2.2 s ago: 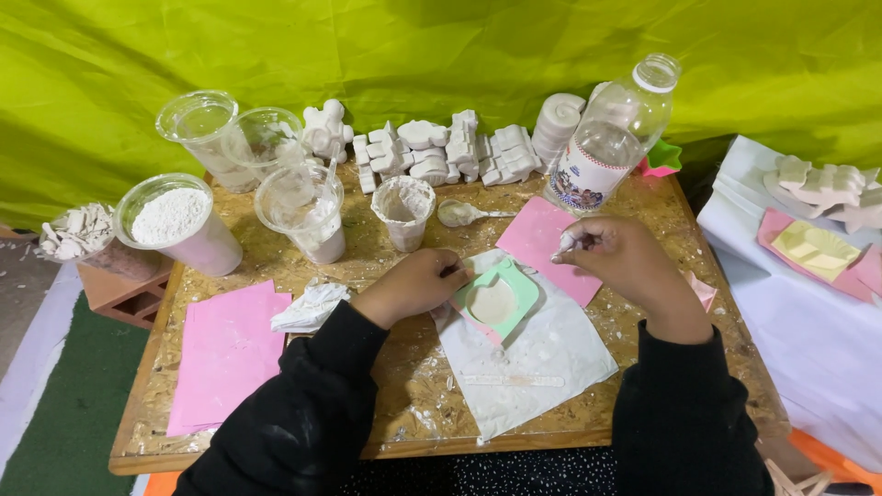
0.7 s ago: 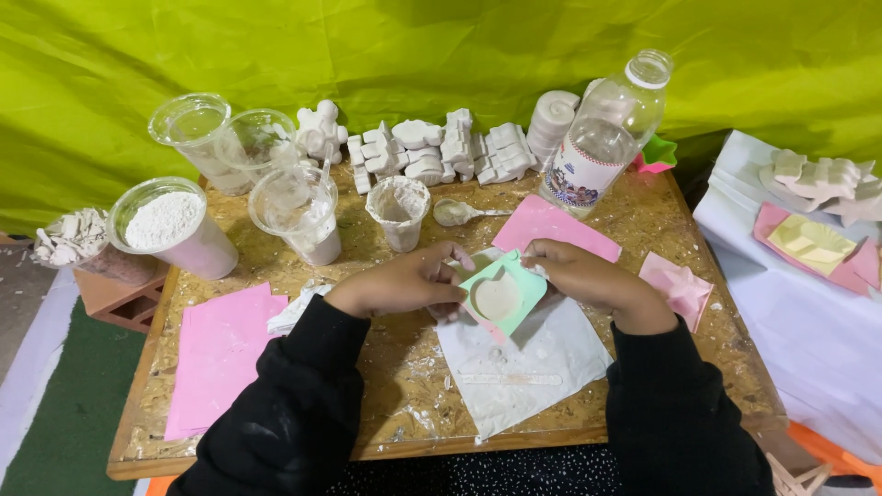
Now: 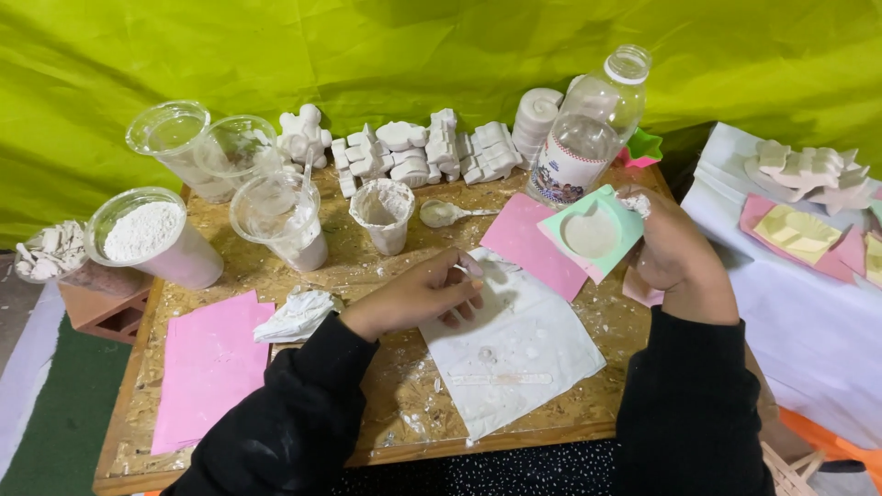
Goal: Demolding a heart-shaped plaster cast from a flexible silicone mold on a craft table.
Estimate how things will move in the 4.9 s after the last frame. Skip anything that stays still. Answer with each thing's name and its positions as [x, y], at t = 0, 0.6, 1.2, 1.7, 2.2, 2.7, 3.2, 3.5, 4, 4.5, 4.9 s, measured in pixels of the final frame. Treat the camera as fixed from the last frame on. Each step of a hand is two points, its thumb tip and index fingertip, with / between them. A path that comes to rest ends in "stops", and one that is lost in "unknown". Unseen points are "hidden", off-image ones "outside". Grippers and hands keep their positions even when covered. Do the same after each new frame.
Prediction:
mint green silicone mold with plaster: [591, 233] [658, 221] [634, 227] stops
yellow silicone mold: [797, 233] [797, 233] [797, 233] [797, 233] [797, 226] [762, 215] [726, 221] [748, 210] [659, 230] [555, 254] [461, 276]
pink sheet with damp imprint: [755, 216] [755, 216] [755, 216] [755, 216] [845, 248] [740, 212] [707, 209] [728, 197] [811, 184] [523, 263] [510, 268]
left hand: [473, 289]/[477, 278] [481, 298]/[478, 298] [479, 296]/[469, 303] [474, 296]/[466, 301] [477, 294]/[467, 303] [473, 296]/[469, 303] [475, 296]/[467, 301] [476, 295]/[465, 301] [475, 296]/[467, 302] [475, 246]/[515, 270] [456, 237]/[501, 264]
right hand: [613, 202]/[607, 211] [689, 209]/[682, 204] [678, 225]/[660, 210] [730, 238]/[759, 218] [747, 227]/[756, 233] [712, 220]/[721, 215] [720, 244]/[741, 198] [739, 224]/[765, 196] [842, 202]/[846, 186] [551, 253]/[544, 220] [534, 254]/[521, 250]

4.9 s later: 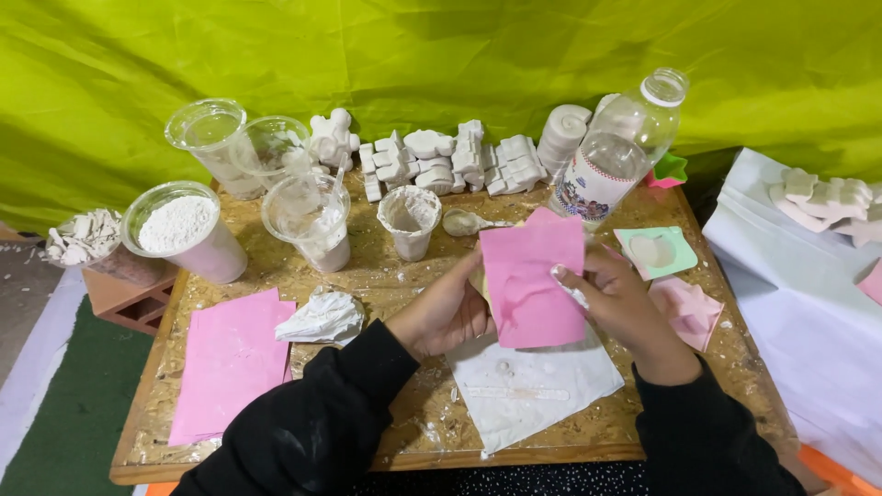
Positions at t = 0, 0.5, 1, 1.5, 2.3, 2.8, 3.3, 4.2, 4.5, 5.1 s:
yellow silicone mold: [485, 287] [501, 259] [494, 255] [522, 285] [524, 291] [521, 294] [516, 294] [521, 288] [515, 288] [495, 266]
shell-shaped plaster cast: hidden [502, 256] [494, 250] [524, 281] [529, 286] [522, 288] [519, 287] [524, 279] [522, 278] [496, 255]
pink sheet with damp imprint: [535, 282] [652, 229] [530, 333] [540, 342] [540, 342] [540, 342] [540, 342] [540, 342] [540, 342] [531, 335]
left hand: [481, 247]/[523, 277] [476, 242]/[515, 242] [467, 230]/[495, 227] [485, 260]/[496, 254] [501, 267]/[504, 260] [491, 268]/[495, 272] [485, 268]/[486, 270] [491, 254]/[498, 254] [479, 247]/[494, 256] [478, 239]/[469, 241]
right hand: [557, 270]/[544, 264] [671, 231]/[659, 249] [550, 378]/[535, 336] [553, 289]/[563, 286] [562, 272]/[568, 271] [555, 274]/[557, 274] [553, 274]/[556, 270] [554, 267]/[557, 269] [551, 260]/[552, 269] [519, 330]/[515, 302]

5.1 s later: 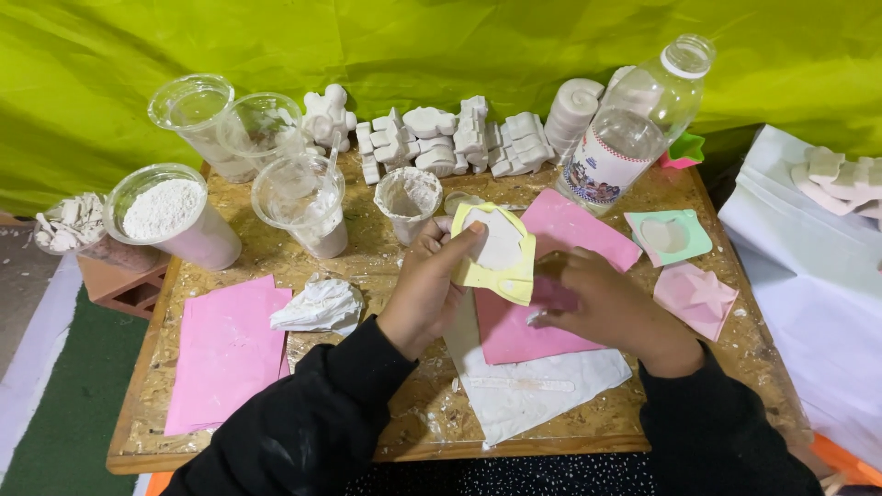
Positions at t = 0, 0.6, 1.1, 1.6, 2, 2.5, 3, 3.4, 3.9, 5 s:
yellow silicone mold: [493, 254] [490, 252] [491, 255] [494, 261] [494, 260] [496, 242] [503, 279] [497, 283] [501, 283] [512, 287]
shell-shaped plaster cast: [495, 241] [492, 240] [492, 244] [495, 250] [496, 249] [497, 231] [503, 268] [498, 272] [505, 271] [515, 276]
pink sheet with damp imprint: [531, 328] [581, 282] [588, 274] [726, 340] [724, 330] stops
plain pink sheet: [576, 227] [576, 227] [551, 225] [636, 321] [630, 332] stops
plaster-coated stirring stick: hidden hidden hidden [573, 265] [573, 265] [568, 265] [564, 265] [588, 234] [574, 220] [441, 181]
left hand: [476, 224]/[467, 226] [470, 222]/[461, 225] [474, 232]/[465, 228] [479, 240]/[469, 238] [476, 235]/[462, 239] [451, 228]/[452, 229] [475, 249]/[475, 255] [472, 254]/[470, 256] [476, 255]/[472, 255] [485, 256]/[484, 261]
right hand: [519, 319]/[515, 290] [597, 260]/[602, 251] [613, 256]/[622, 240] [753, 301]/[762, 307] [733, 342]/[769, 326] [539, 268]/[541, 258] [578, 271]/[573, 259] [609, 239]/[607, 238] [591, 227]/[583, 242] [494, 154]/[482, 120]

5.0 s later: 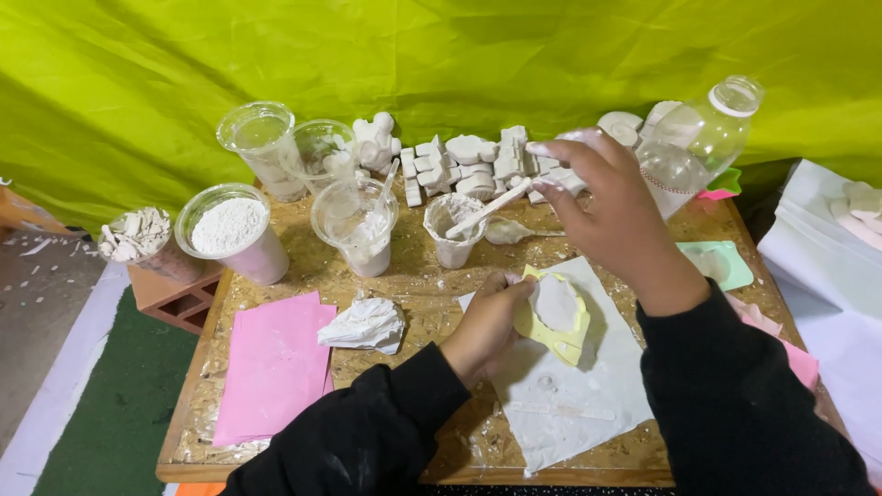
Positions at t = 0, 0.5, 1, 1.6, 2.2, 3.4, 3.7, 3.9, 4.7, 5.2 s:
yellow silicone mold: [553, 313] [586, 265] [608, 252] [610, 250] [613, 251] [589, 261] [612, 256] [623, 256] stops
shell-shaped plaster cast: [555, 302] [556, 267] [550, 263] [557, 272] [558, 259] [534, 311] [541, 314] [545, 316] [548, 315] [552, 321]
plaster-coated stirring stick: [489, 208] [449, 223] stops
left hand: [526, 281]/[524, 286] [517, 253]/[512, 261] [509, 248]/[515, 254] [516, 252]/[521, 262] [515, 250]/[520, 248] [495, 242]/[548, 252] [515, 242]/[567, 261] [528, 245]/[576, 273] [538, 247]/[581, 285] [544, 257]/[583, 297]
right hand: [549, 185]/[539, 153] [575, 299]/[564, 281] [584, 289]/[600, 284] [591, 281]/[609, 281] [592, 272]/[610, 265] [564, 299]/[577, 296] [578, 291]/[583, 284] [593, 280]/[590, 277] [607, 264]/[603, 266] [634, 248]/[615, 263]

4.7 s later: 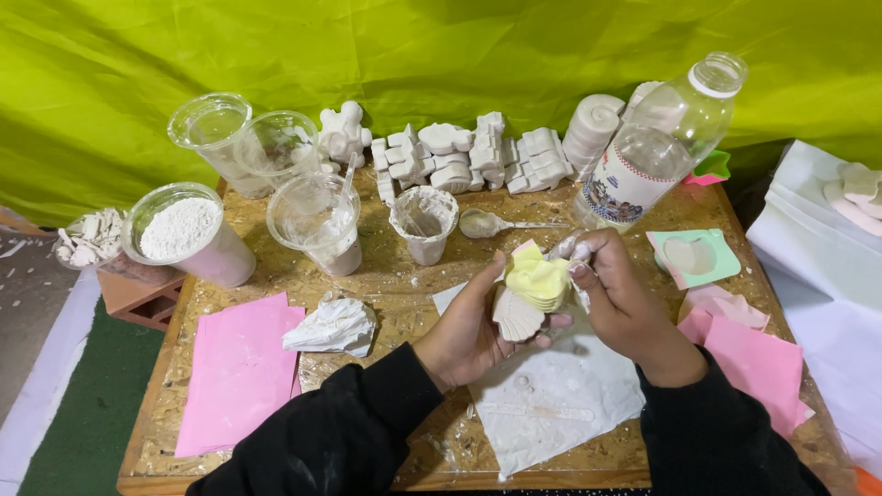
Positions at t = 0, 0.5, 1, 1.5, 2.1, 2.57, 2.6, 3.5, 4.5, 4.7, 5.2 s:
yellow silicone mold: [537, 277] [553, 276] [576, 275] [573, 338] stops
shell-shaped plaster cast: [517, 316] [521, 322] [521, 331] [511, 297] [519, 293] [522, 297] [522, 297] [507, 291] [513, 297] [512, 297] [519, 304]
flat white craft stick: [539, 411] [539, 411] [539, 411] [539, 411] [539, 411] [522, 412] [522, 412] [555, 281] [544, 302] [554, 279] [550, 288]
left hand: [504, 245]/[553, 283] [511, 255]/[555, 296] [520, 267]/[568, 315] [485, 256]/[540, 275] [511, 273]/[515, 267] [521, 276]/[518, 271] [522, 276]/[520, 271] [490, 246]/[524, 268] [494, 259]/[514, 269] [496, 260]/[511, 266] [494, 259]/[520, 263]
right hand: [578, 260]/[574, 262] [606, 242]/[588, 258] [626, 229]/[603, 238] [580, 260]/[582, 259] [542, 386]/[539, 383] [556, 433]/[575, 401] [556, 432]/[573, 401] [576, 303]/[566, 279] [559, 306]/[562, 308] [567, 283]/[571, 286] [562, 288]/[566, 291]

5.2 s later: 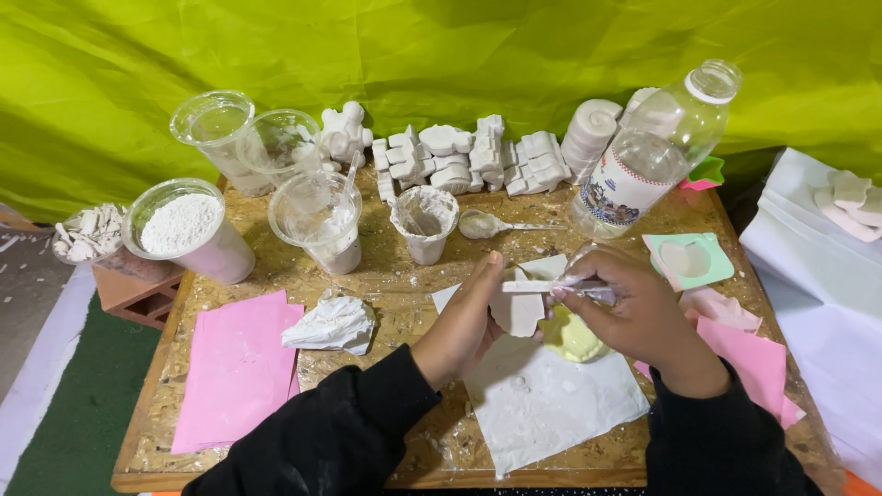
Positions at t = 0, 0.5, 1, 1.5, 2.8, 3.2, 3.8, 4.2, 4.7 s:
shell-shaped plaster cast: [518, 303] [516, 303] [513, 300] [508, 300] [520, 323] [523, 326] [507, 285] [502, 280] [512, 294]
flat white craft stick: [550, 287] [557, 276] [551, 285] [552, 283] [550, 302] [558, 279] [544, 292] [539, 303] [550, 280]
left hand: [495, 258]/[519, 262] [491, 255]/[524, 273] [488, 244]/[530, 275] [484, 245]/[525, 278] [503, 258]/[539, 302] [507, 257]/[535, 291] [475, 243]/[524, 261] [476, 248]/[513, 259] [494, 254]/[519, 263]
right hand: [561, 286]/[565, 289] [561, 280]/[566, 281] [561, 289]/[566, 290] [566, 287]/[569, 288] [561, 304]/[566, 306] [569, 282]/[572, 284] [558, 295]/[561, 296] [553, 302]/[553, 306] [564, 281]/[569, 285]

